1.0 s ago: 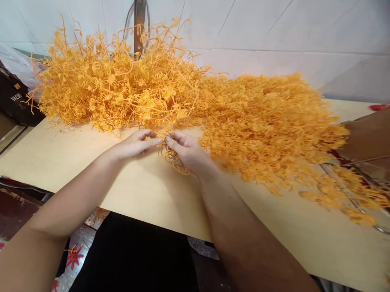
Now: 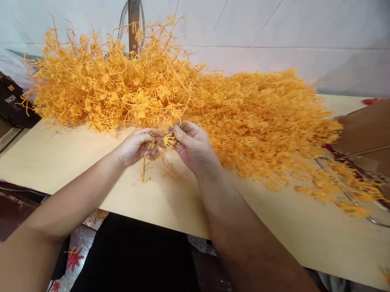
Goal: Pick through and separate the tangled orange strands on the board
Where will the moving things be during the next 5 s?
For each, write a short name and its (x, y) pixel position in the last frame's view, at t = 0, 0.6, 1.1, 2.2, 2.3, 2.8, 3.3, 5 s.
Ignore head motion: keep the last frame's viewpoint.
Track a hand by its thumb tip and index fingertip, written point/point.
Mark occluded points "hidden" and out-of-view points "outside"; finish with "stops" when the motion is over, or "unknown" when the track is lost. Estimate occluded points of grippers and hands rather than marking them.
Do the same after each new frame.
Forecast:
small orange plastic sprig: (160, 148) (159, 147) (160, 147) (164, 151) (171, 166) (169, 150) (165, 156) hidden
left hand: (157, 141)/(164, 136) (157, 125)/(161, 138) (157, 125)/(165, 139) (173, 150)/(163, 157) (179, 165)/(171, 172) (174, 141)/(170, 148) (179, 140)/(168, 152) (227, 145)/(255, 146)
right hand: (173, 129)/(174, 129) (172, 126)/(176, 127) (178, 121)/(182, 126) (172, 128)/(175, 133) (185, 125)/(189, 131) (181, 121)/(183, 125) (169, 128)/(168, 135) unknown

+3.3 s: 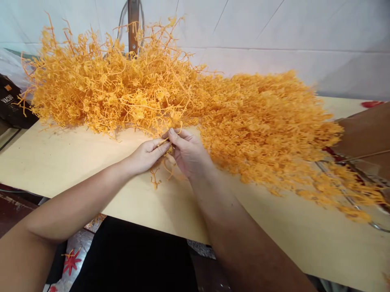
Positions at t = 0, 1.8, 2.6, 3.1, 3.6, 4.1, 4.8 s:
small orange plastic sprig: (165, 158) hidden (151, 169) (151, 169) (151, 169) (146, 167) (144, 165)
left hand: (178, 143)/(167, 154) (229, 150)/(258, 151) (145, 118)/(136, 113) (159, 127)/(149, 129) (143, 138)/(142, 138) (143, 116)/(124, 133) (137, 116)/(133, 121)

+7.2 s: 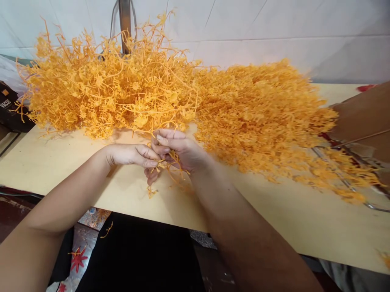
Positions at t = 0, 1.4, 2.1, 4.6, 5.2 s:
small orange plastic sprig: (162, 166) (168, 141) (162, 154) (161, 175) (160, 163)
left hand: (162, 169)/(153, 178) (160, 134)/(155, 134) (167, 141)/(162, 147) (205, 109)/(204, 100) (115, 66)/(121, 80)
right hand: (154, 138)/(161, 144) (164, 120)/(163, 126) (160, 124)/(161, 131) (139, 148)/(140, 151) (142, 141)/(144, 145)

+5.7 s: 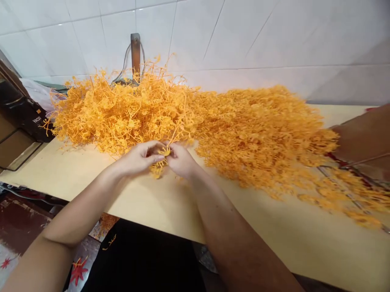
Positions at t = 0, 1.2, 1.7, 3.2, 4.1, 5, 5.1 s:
small orange plastic sprig: (162, 161) (168, 158) (170, 160) (171, 163) (178, 168) (170, 161) (169, 161)
left hand: (169, 158)/(167, 153) (155, 159)/(155, 162) (165, 162)/(160, 167) (168, 157)/(160, 163) (175, 177)/(175, 181) (150, 160)/(155, 155) (153, 157)/(156, 154)

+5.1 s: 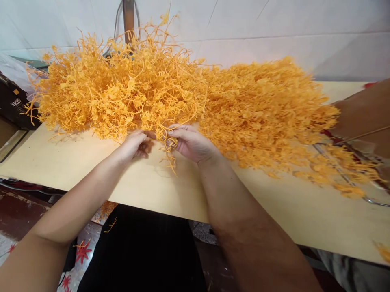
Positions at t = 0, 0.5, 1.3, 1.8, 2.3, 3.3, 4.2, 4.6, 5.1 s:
small orange plastic sprig: (169, 144) (163, 144) (175, 148) (169, 143) (162, 148) (169, 148) (165, 148) (163, 147) (157, 141)
left hand: (151, 141)/(154, 138) (152, 141)/(149, 147) (170, 168)/(163, 174) (167, 139)/(162, 148) (164, 142)/(161, 149) (162, 149)/(162, 155) (166, 142)/(161, 148) (162, 143)/(157, 151) (146, 129)/(145, 133)
right hand: (165, 134)/(168, 135) (167, 138)/(165, 133) (168, 123)/(172, 125) (163, 123)/(165, 126) (157, 125)/(159, 130) (160, 129)/(168, 133) (152, 133)/(160, 143) (152, 142)/(162, 147) (155, 134)/(160, 142)

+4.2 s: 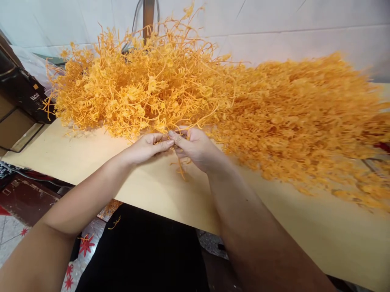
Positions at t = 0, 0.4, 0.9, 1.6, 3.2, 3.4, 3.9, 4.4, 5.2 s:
small orange plastic sprig: (178, 149) (176, 148) (169, 141) (170, 142) (171, 137) (173, 137) (174, 142) (175, 143) (180, 146)
left hand: (179, 143)/(173, 149) (175, 144)/(169, 152) (159, 128)/(157, 132) (164, 123)/(163, 129) unknown
right hand: (165, 132)/(173, 143) (164, 142)/(174, 148) (169, 134)/(173, 143) (158, 140)/(169, 146) (169, 126)/(175, 135) (171, 125)/(177, 133) (171, 124)/(179, 136) (174, 122)/(181, 134) (167, 143)/(172, 136)

